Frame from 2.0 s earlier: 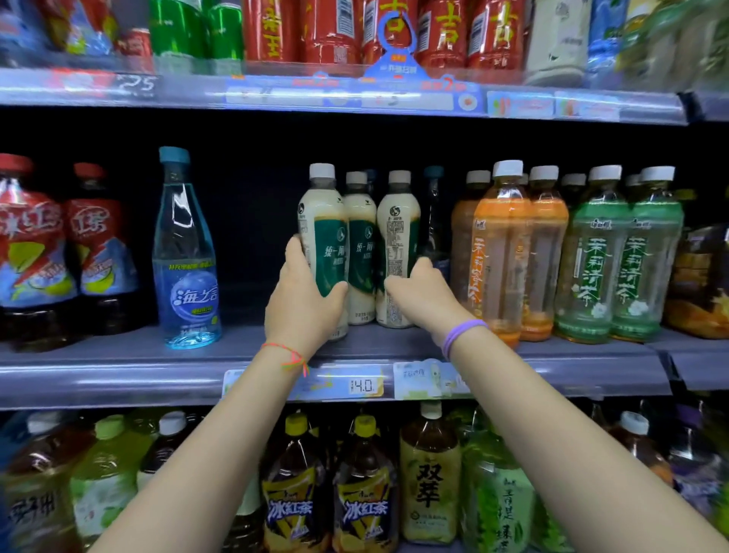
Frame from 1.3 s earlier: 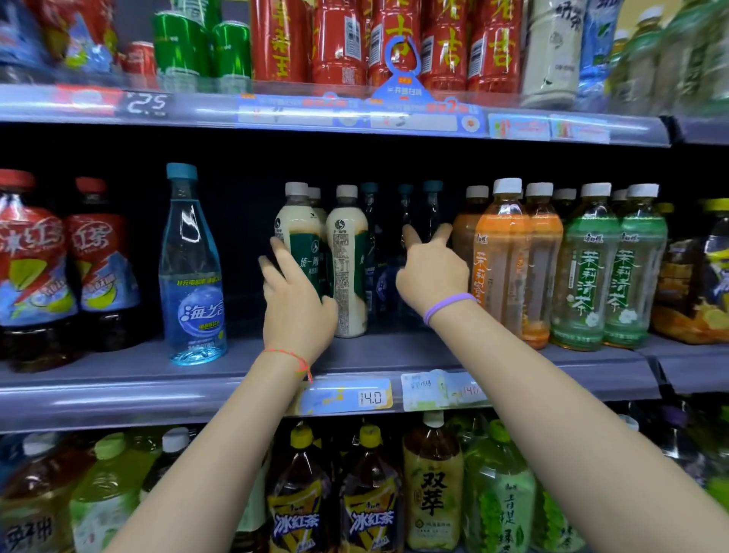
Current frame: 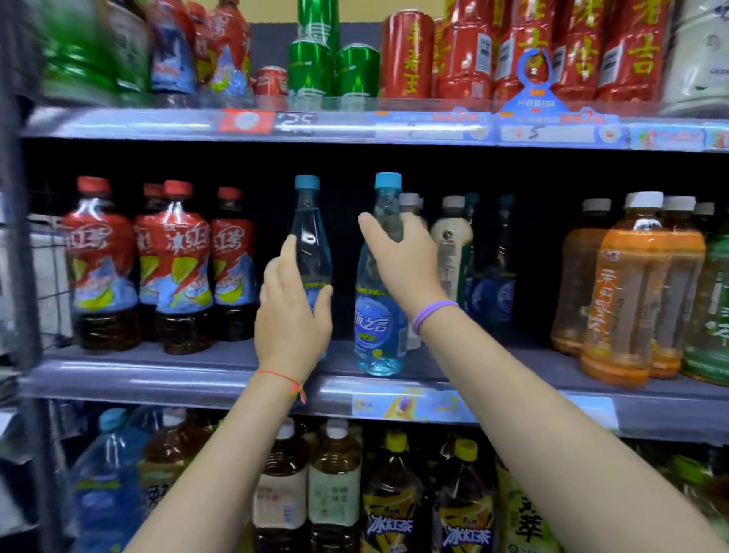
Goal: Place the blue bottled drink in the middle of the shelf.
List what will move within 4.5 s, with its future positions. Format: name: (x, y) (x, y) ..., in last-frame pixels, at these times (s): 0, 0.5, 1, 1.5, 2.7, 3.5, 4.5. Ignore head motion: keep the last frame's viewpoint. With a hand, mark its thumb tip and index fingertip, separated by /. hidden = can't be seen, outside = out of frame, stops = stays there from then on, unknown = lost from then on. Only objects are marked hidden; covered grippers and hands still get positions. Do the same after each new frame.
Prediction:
blue drink bottle: (308, 265) (266, 259) (261, 272) (261, 272) (261, 272) (261, 272) (259, 260)
blue drink bottle: (383, 283) (313, 268) (310, 273) (310, 273) (310, 273) (310, 273) hidden
blue drink bottle: (478, 268) (478, 268) (478, 268) (458, 265) (329, 261) stops
blue drink bottle: (503, 265) (503, 265) (503, 265) (503, 265) (498, 238) (477, 278) (336, 268)
white and green milk tea bottle: (412, 257) (412, 257) (387, 258) (371, 257) (383, 250) stops
white and green milk tea bottle: (452, 260) (452, 260) (436, 263) (416, 255) stops
left hand: (323, 285)/(286, 234) (277, 287)/(243, 240) (427, 309)/(435, 293) (417, 309)/(417, 303) (418, 303)/(435, 268) (410, 293)/(409, 241) (288, 294)/(252, 254)
right hand: (361, 215)/(372, 237) (325, 221)/(312, 246) (447, 317)/(449, 304) (445, 246)/(443, 224) (457, 242)/(459, 219) (460, 252)/(462, 214) (314, 245)/(316, 207)

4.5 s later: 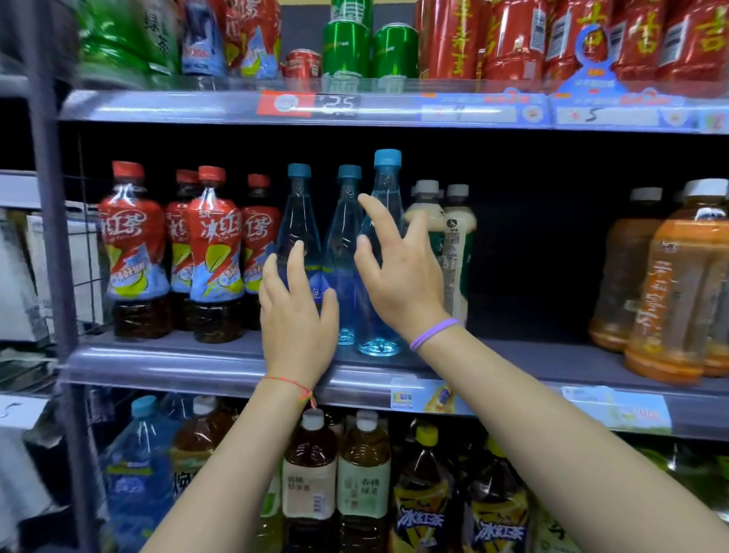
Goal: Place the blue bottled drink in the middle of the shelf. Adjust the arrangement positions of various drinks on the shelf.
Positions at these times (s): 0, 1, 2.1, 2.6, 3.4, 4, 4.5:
blue drink bottle: (382, 260) (338, 264) stops
white and green milk tea bottle: (426, 245) (428, 265) (483, 270) (417, 264) (428, 268) stops
white and green milk tea bottle: (458, 253) (458, 253) (532, 271) (468, 266) (468, 267) (491, 267) (491, 267)
white and green milk tea bottle: hidden hidden (438, 247) (407, 247) (427, 245) (525, 244) (682, 242)
white and green milk tea bottle: hidden hidden (461, 229) (454, 216) hidden hidden (614, 250)
orange jasmine tea bottle: (683, 283) (683, 283) (683, 283) (683, 283) (683, 283) (683, 283) (625, 277)
left hand: (332, 286)/(295, 245) (410, 305)/(400, 246) (496, 302)/(479, 278) (393, 228)/(417, 253) (400, 213)/(414, 229) (525, 304)/(517, 245) (678, 301)/(611, 259)
right hand: (362, 236)/(363, 197) (432, 251)/(446, 272) (536, 234)/(506, 250) (496, 230)/(463, 250) (473, 232)/(456, 256) (587, 258)/(590, 230) (728, 308)/(728, 271)

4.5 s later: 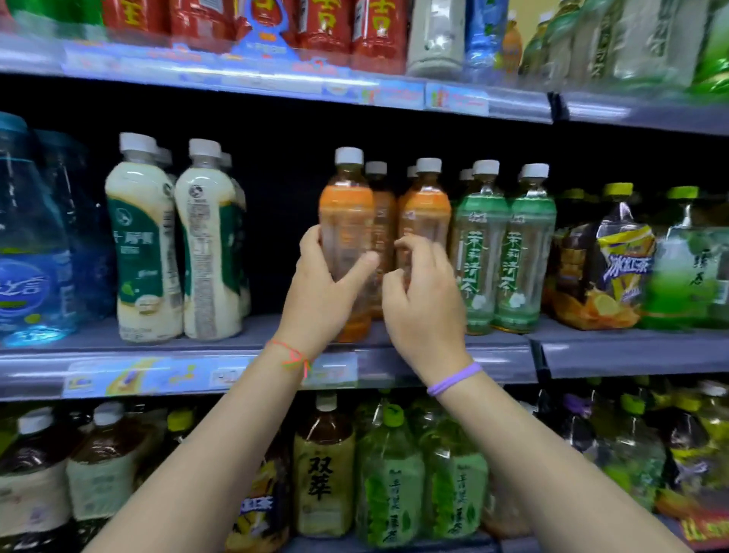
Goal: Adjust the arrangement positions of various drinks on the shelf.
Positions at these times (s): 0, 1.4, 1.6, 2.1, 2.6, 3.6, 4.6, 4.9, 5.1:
orange jasmine tea bottle: (346, 245) (303, 240) (303, 240) (302, 239) (305, 240) (298, 247) stops
orange jasmine tea bottle: (424, 234) (360, 246) stops
orange jasmine tea bottle: (408, 200) (408, 200) (408, 200) (406, 226) (392, 233) (374, 233) stops
green jasmine tea bottle: (478, 247) (478, 247) (478, 247) (478, 247) (478, 247) (474, 248) (428, 246) stops
green jasmine tea bottle: (458, 211) (458, 211) (458, 211) (458, 211) (458, 211) (458, 211) (458, 211) (461, 236) (447, 239)
left hand: (370, 263)/(328, 228) (356, 270)/(264, 217) (364, 276)/(265, 218) (369, 282)/(274, 216) (367, 283)/(274, 216) (495, 273)/(445, 230) (461, 277)/(417, 270) (454, 279)/(416, 262) (454, 277)/(418, 263)
right hand: (402, 267)/(409, 234) (396, 217)/(365, 237) (397, 216)/(378, 230) (408, 223)/(426, 227) (407, 221)/(395, 241) (523, 259)/(553, 229) (473, 243)/(482, 229) (472, 233)/(480, 244) (473, 226)/(463, 242)

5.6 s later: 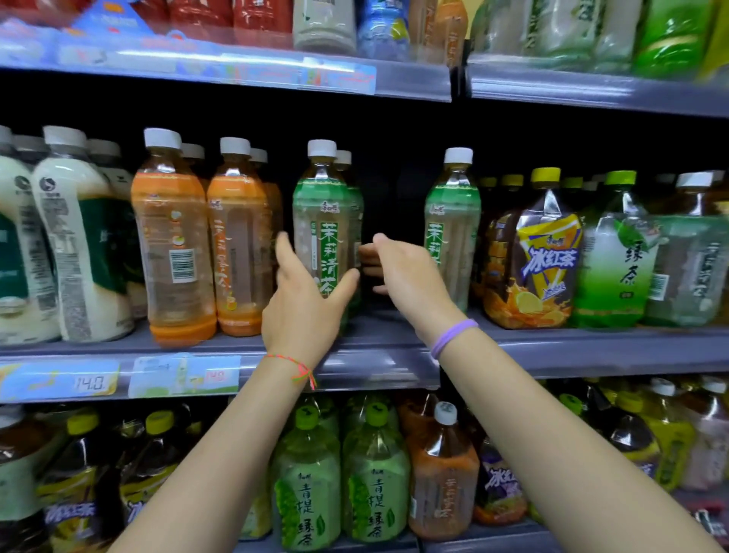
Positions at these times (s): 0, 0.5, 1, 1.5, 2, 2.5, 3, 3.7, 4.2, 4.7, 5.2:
orange jasmine tea bottle: (239, 238) (239, 238) (239, 238) (239, 238) (239, 238) (239, 238) (239, 238) (239, 238) (239, 238) (247, 240) (278, 243)
green jasmine tea bottle: (323, 236) (323, 241) (323, 241) (323, 241) (323, 241) (328, 243) (353, 240) (358, 240) (369, 238) stops
green jasmine tea bottle: (452, 231) (439, 240) (409, 242) (414, 242) (417, 243) (421, 244) (419, 243) (411, 242) (420, 240) stops
green jasmine tea bottle: hidden (478, 219) (456, 233) (429, 242) (399, 200) (392, 230) (392, 230) (394, 185) (402, 181) stops
left hand: (353, 270)/(287, 227) (429, 267)/(397, 228) (424, 263)/(392, 238) (430, 249)/(401, 230) (440, 216)/(388, 233) (317, 211)/(304, 212) (363, 195)/(334, 217) (334, 209)/(366, 227) (324, 201)/(335, 199) (199, 261)/(158, 218) (195, 259)/(166, 232)
right hand: (385, 234)/(362, 249) (422, 284)/(449, 266) (441, 254)/(463, 246) (418, 260)/(402, 259) (449, 230)/(416, 245) (457, 219)/(427, 232) (455, 223)/(425, 241) (441, 222)/(404, 237) (439, 196)/(443, 171) (216, 260)/(266, 239) (256, 271)/(286, 260)

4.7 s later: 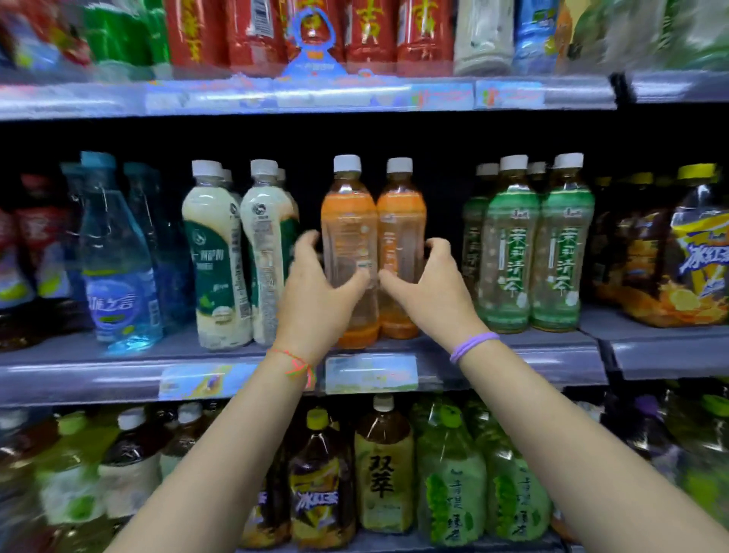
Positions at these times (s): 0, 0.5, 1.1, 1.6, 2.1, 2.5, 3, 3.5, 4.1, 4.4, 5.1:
white and green milk tea bottle: (216, 257) (216, 257) (216, 257) (216, 257) (216, 257) (216, 257) (216, 257) (216, 257) (216, 257) (216, 257) (236, 250)
white and green milk tea bottle: (269, 251) (269, 251) (269, 251) (269, 251) (269, 251) (269, 251) (269, 251) (269, 251) (269, 251) (269, 251) (284, 250)
orange jasmine tea bottle: (350, 253) (335, 249) (357, 248) (365, 250) (359, 253) (357, 251) (359, 250) (361, 250) (365, 247) (374, 248) (374, 248)
orange jasmine tea bottle: (401, 249) (431, 250) (429, 247) (421, 248) (417, 250) (414, 248) (416, 248) (417, 249) (421, 246) (430, 246) (430, 246)
orange jasmine tea bottle: (397, 231) (397, 231) (397, 231) (397, 231) (393, 200) (390, 194) hidden hidden hidden hidden hidden
left hand: (367, 269)/(324, 232) (353, 267)/(319, 244) (388, 272)/(337, 247) (397, 284)/(353, 246) (327, 231)/(346, 239) (318, 211)/(368, 235) (326, 212)/(357, 235) (385, 236)/(355, 238) (384, 234)/(350, 235) (330, 227)/(307, 199) (226, 283)/(205, 248)
right hand: (378, 268)/(412, 247) (412, 276)/(433, 266) (423, 271)/(429, 252) (417, 273)/(426, 252) (445, 232)/(419, 248) (447, 218)/(404, 237) (449, 220)/(411, 238) (427, 224)/(426, 237) (428, 230)/(442, 226) (411, 231)/(408, 204) (252, 280)/(283, 266)

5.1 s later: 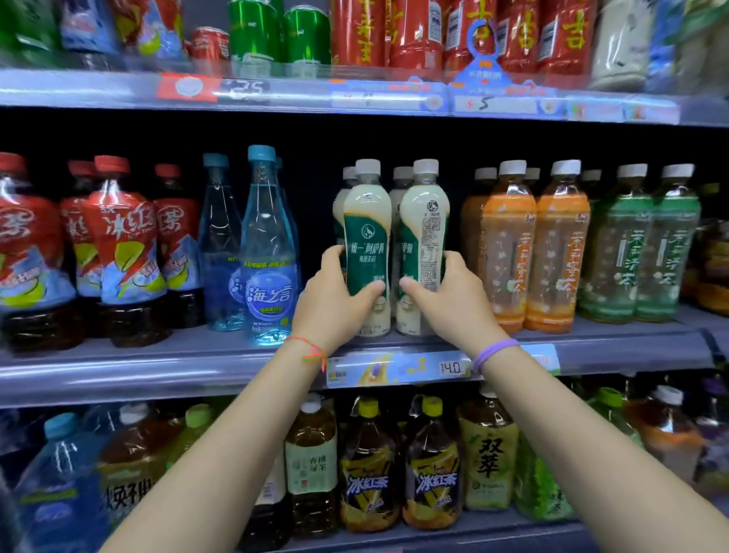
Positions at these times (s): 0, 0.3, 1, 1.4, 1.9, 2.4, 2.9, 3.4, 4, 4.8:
blue drink bottle: (219, 249) (219, 249) (219, 249) (219, 249) (230, 247) (219, 242) (219, 242) (219, 242) (226, 240) (119, 296)
blue drink bottle: hidden hidden hidden hidden hidden (206, 217) (206, 217) (206, 217) (206, 217) (249, 223)
blue drink bottle: (289, 234) (289, 234) (289, 234) (289, 234) (289, 234) (289, 234) (284, 219) (285, 226) (250, 232) (250, 232)
blue drink bottle: (268, 253) (268, 253) (268, 253) (268, 253) (281, 252) (306, 253) (314, 252) (318, 252) (316, 248) (325, 247)
left hand: (379, 280)/(346, 246) (381, 277)/(352, 253) (398, 256)/(345, 240) (379, 244)/(336, 204) (222, 292)/(198, 254) (244, 262)/(240, 225) (290, 186)/(267, 182) (286, 219)/(285, 227) (257, 270)/(196, 217) (144, 288)/(121, 251)
right hand: (405, 277)/(428, 263) (418, 276)/(426, 255) (410, 277)/(415, 254) (418, 269)/(435, 232) (250, 293)/(294, 263) (265, 289)/(317, 270) (273, 291)/(329, 257) (287, 291)/(343, 251) (294, 292)/(300, 272) (255, 251)/(242, 213)

